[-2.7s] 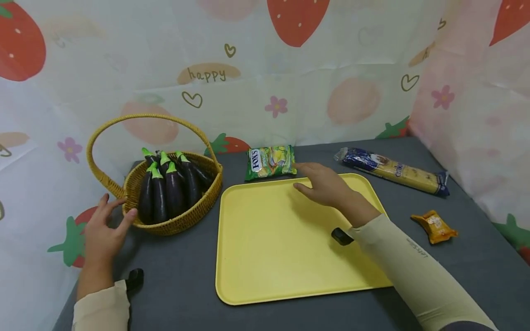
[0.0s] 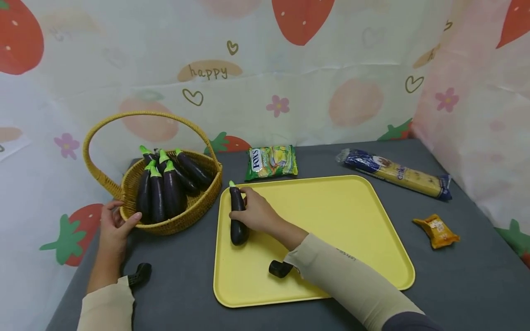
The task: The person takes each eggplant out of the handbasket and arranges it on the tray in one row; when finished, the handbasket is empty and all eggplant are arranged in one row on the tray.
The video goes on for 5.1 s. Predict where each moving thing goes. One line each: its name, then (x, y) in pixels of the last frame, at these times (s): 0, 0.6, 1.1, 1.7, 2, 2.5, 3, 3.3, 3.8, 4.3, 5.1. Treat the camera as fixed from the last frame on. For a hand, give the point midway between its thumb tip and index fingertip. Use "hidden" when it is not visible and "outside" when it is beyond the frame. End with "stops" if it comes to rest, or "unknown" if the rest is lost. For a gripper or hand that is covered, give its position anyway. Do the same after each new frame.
dark eggplant with green stem: (238, 219) (225, 222) stops
dark eggplant with green stem: (172, 190) (172, 190) (172, 190) (169, 187) (172, 186) (193, 178) (242, 203) (246, 212) (245, 217) (241, 221) (241, 221)
right hand: (234, 197) (227, 189) (179, 176) (173, 179) (175, 174) (196, 163) (240, 182) (243, 192) (243, 196) (234, 184) (172, 175)

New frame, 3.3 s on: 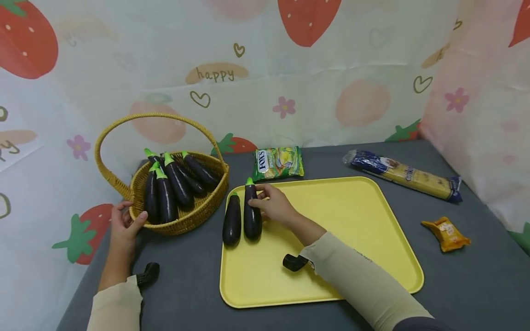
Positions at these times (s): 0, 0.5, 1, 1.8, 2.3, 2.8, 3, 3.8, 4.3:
dark eggplant with green stem: (180, 184) (180, 184) (180, 184) (176, 179) (171, 174) (176, 176) (177, 175) (249, 198) (267, 213)
right hand: (249, 193) (249, 197) (240, 185) (180, 176) (180, 178) (182, 173) (183, 170) (245, 188) (263, 202)

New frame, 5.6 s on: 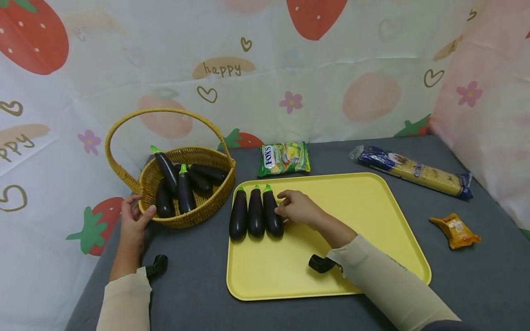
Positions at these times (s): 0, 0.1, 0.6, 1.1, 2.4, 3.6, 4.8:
dark eggplant with green stem: (185, 193) (185, 193) (185, 193) (186, 191) (205, 179) (291, 204) (295, 208)
right hand: (272, 200) (272, 200) (249, 178) (189, 179) (203, 166) (282, 190) (285, 196)

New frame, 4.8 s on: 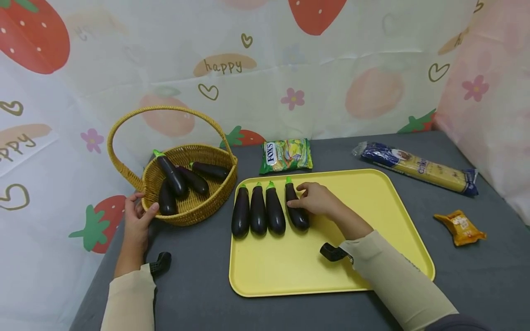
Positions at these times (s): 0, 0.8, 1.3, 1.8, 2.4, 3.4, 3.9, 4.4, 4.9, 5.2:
purple eggplant with pale stem: (194, 180) (194, 180) (194, 180) (194, 180) (187, 174) (200, 169) (241, 174) (302, 184) (311, 204) (311, 205)
right hand: (287, 194) (287, 182) (259, 173) (196, 167) (197, 182) (206, 169) (245, 181) (297, 184) (307, 201) (306, 201)

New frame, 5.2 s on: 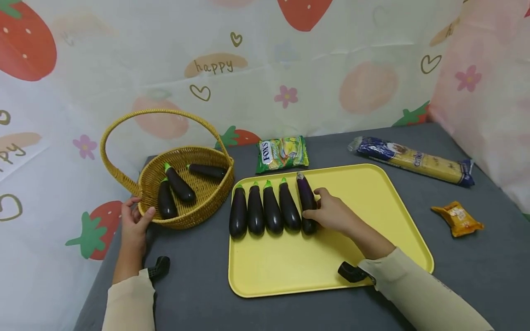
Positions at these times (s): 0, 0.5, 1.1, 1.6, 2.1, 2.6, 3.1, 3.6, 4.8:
purple eggplant with pale stem: (307, 203) (304, 204) (300, 203) (294, 202) stops
dark eggplant with green stem: (208, 171) (208, 171) (208, 171) (199, 171) (198, 172) (186, 165) (211, 178) (263, 174) (322, 200)
right hand: (303, 199) (301, 198) (233, 167) (198, 166) (202, 171) (190, 160) (213, 172) (262, 171) (318, 192)

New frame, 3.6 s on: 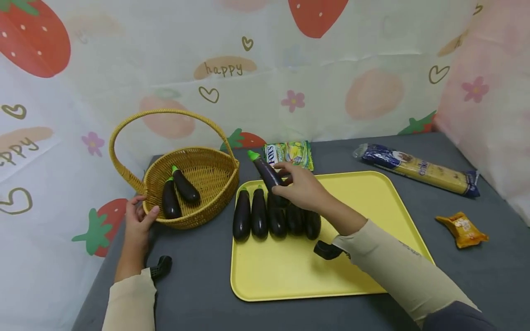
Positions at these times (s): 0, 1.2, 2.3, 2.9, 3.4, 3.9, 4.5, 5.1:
dark eggplant with green stem: (270, 177) (328, 205) stops
dark eggplant with green stem: (186, 187) (186, 187) (186, 187) (186, 187) (180, 182) (188, 187) (199, 182) (253, 191)
right hand: (268, 175) (323, 197) (304, 169) (200, 178) (181, 192) (191, 192) (203, 175) (255, 180)

